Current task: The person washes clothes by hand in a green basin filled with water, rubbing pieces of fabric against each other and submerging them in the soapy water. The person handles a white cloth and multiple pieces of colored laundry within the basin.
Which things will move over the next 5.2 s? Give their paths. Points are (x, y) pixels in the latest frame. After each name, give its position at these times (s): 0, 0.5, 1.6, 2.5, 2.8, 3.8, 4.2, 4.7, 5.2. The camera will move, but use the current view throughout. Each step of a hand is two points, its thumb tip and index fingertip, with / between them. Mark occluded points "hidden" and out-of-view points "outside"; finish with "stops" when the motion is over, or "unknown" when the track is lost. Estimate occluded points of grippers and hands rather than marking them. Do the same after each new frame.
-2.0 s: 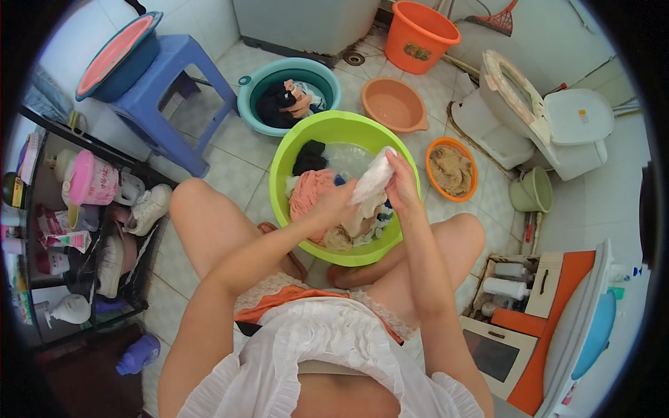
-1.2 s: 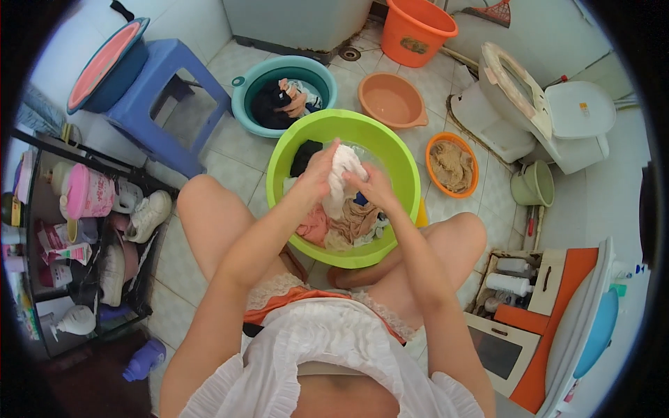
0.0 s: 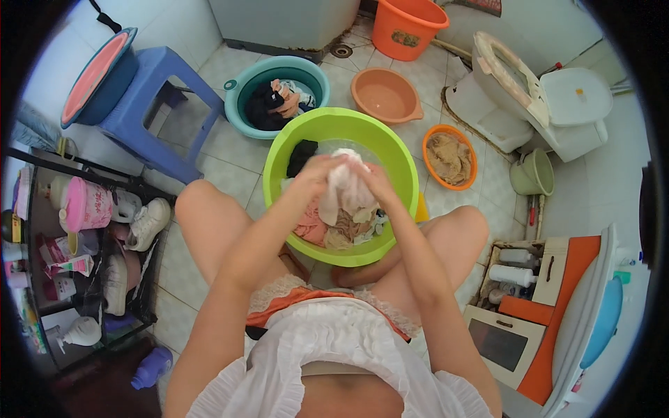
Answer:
white cloth: (345, 183) (344, 182) (338, 194) (345, 169) (339, 211) (356, 162) (345, 189) (365, 194) (335, 184)
left hand: (347, 155)/(351, 158) (341, 156)/(350, 165) (354, 168)/(362, 173) (331, 142)/(341, 141) (344, 155)/(356, 161) (328, 147)/(341, 147) (343, 160)/(356, 167) (361, 168)/(368, 174) (335, 157)/(343, 164)
right hand: (355, 164)/(352, 165) (342, 171)/(346, 171) (340, 177)/(346, 182) (356, 155)/(360, 147) (344, 165)/(349, 168) (381, 155)/(385, 137) (335, 172)/(345, 170) (373, 156)/(375, 162) (335, 177)/(340, 172)

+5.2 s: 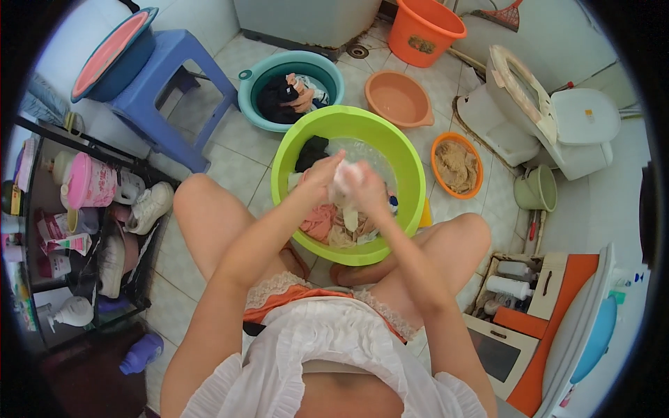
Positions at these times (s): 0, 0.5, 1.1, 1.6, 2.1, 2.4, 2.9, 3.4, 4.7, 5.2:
white cloth: (346, 182) (363, 196) (377, 170) (364, 183) (361, 196) (359, 197) (372, 183) (352, 182) (355, 198) (372, 171)
left hand: (348, 155)/(355, 162) (369, 164)/(376, 173) (349, 163)/(354, 154) (361, 172)/(365, 171) (372, 161)/(380, 169) (373, 165)/(383, 174) (359, 182)/(365, 174) (349, 158)/(360, 163) (364, 150)/(369, 155) (348, 154)/(355, 155)
right hand: (347, 175)/(352, 170) (357, 169)/(364, 168) (415, 143)/(400, 146) (391, 154)/(394, 157) (369, 161)/(370, 172) (368, 159)/(372, 171) (383, 162)/(377, 159) (352, 173)/(358, 170) (363, 162)/(359, 165) (409, 148)/(402, 144)

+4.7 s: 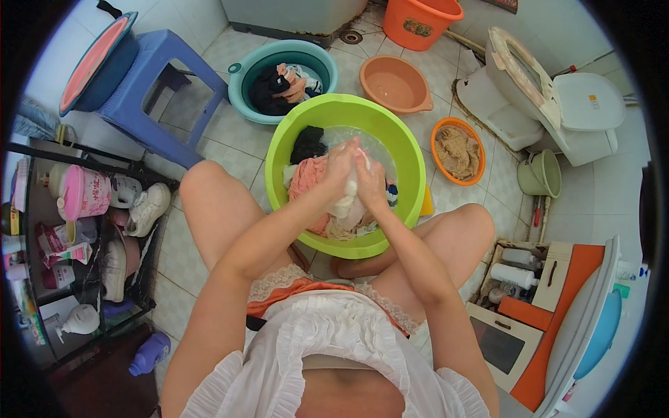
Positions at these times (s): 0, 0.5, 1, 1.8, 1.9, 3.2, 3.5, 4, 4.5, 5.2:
white cloth: (350, 189) (367, 161) (337, 157) (355, 185) (356, 182) (355, 167) (353, 173) (340, 178) (347, 154) (336, 159)
left hand: (357, 139)/(363, 144) (341, 144)/(349, 145) (340, 138)/(358, 141) (354, 152)/(365, 159) (351, 151)/(362, 157) (342, 147)/(360, 150) (343, 148)/(354, 154) (339, 145)/(348, 150) (324, 134)/(339, 146) (341, 153)/(351, 158)
right hand: (357, 152)/(354, 155) (405, 136)/(397, 132) (356, 159)/(364, 150) (359, 158)/(365, 155) (358, 155)/(363, 154) (340, 155)/(356, 149) (346, 157)/(355, 160) (349, 162)/(355, 147) (355, 157)/(364, 135) (340, 159)/(345, 162)

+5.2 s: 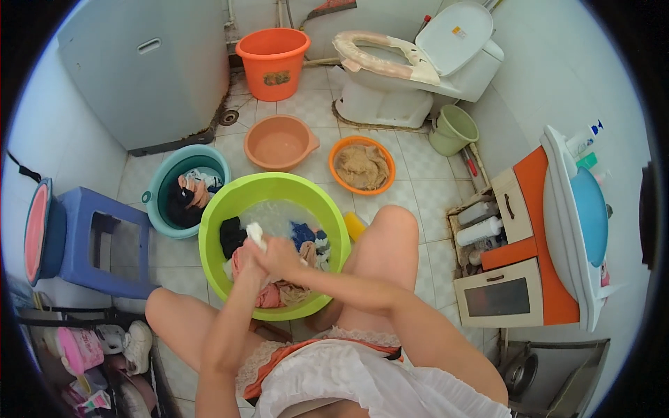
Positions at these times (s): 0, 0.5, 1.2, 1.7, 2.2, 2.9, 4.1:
white cloth: (256, 238) (263, 255) (253, 245) (274, 253) (267, 254) (280, 266) (258, 243)
left hand: (259, 230)/(271, 229) (259, 241)/(259, 235) (255, 228)/(267, 226) (258, 228)/(267, 236) (253, 232)/(257, 227) (267, 228)/(277, 226) (240, 226)/(255, 223)
right hand: (254, 239)/(263, 237) (267, 257)/(263, 244) (254, 236)/(269, 242) (259, 233)/(273, 242) (263, 237)/(259, 226) (262, 235)/(269, 233) (269, 226)/(266, 217)

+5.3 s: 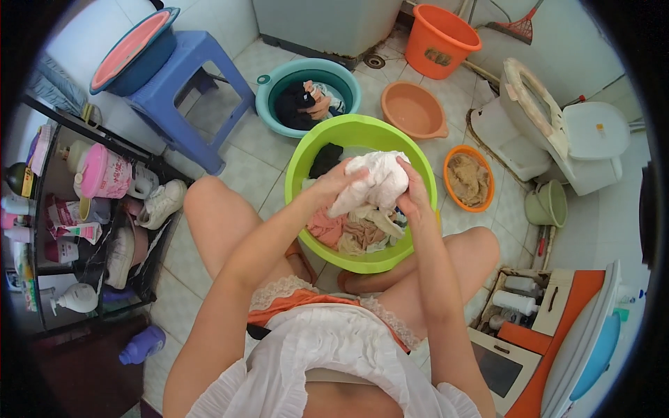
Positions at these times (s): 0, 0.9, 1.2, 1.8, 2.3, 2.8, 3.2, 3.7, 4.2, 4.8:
white cloth: (374, 181) (373, 193) (379, 205) (379, 186) (355, 186) (364, 180) (368, 192) (368, 184) (376, 183) (351, 193)
left hand: (368, 170)/(370, 162) (368, 169)/(380, 173) (377, 175)/(388, 180) (353, 156)/(370, 167) (362, 171)/(374, 175) (358, 153)/(376, 161) (367, 171)/(380, 172) (354, 175)/(365, 155) (354, 174)/(356, 169) (351, 162)/(361, 167)
right hand: (400, 157)/(387, 154) (364, 178)/(372, 170) (385, 168)/(396, 165) (396, 179)/(392, 160) (351, 185)/(365, 181) (363, 199)/(367, 176) (350, 189)/(363, 198) (389, 171)/(387, 168) (404, 175)/(417, 163) (357, 177)/(364, 168)

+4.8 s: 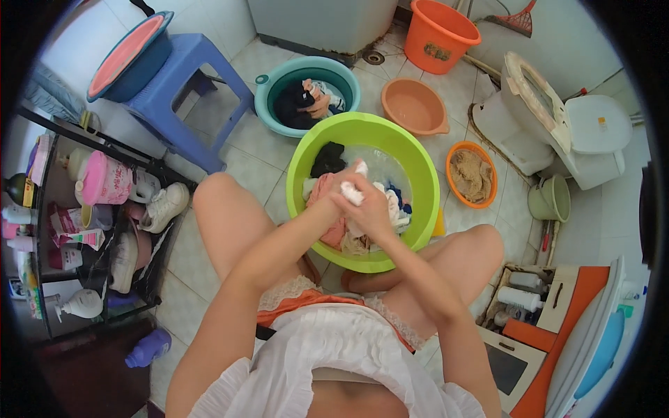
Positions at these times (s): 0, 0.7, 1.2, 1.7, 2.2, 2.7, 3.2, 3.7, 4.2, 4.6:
white cloth: (358, 192) (388, 210) (372, 212) (374, 203) (388, 207) (381, 217) (371, 189) (380, 197) (383, 201) (386, 191)
left hand: (357, 161)/(368, 166) (387, 183)/(393, 192) (388, 199)/(381, 195) (383, 192)/(377, 181) (402, 202)/(395, 175) (395, 187)/(394, 173) (354, 161)/(369, 166) (374, 172)/(383, 180) (385, 180)/(390, 174) (359, 170)/(366, 169)
right hand: (364, 177)/(370, 168) (393, 169)/(398, 174) (389, 169)/(392, 178) (388, 188)/(391, 186) (387, 178)/(393, 177) (389, 187)/(390, 174) (374, 203)/(378, 182) (370, 188)/(381, 186) (392, 185)/(390, 180) (415, 186)/(414, 175)

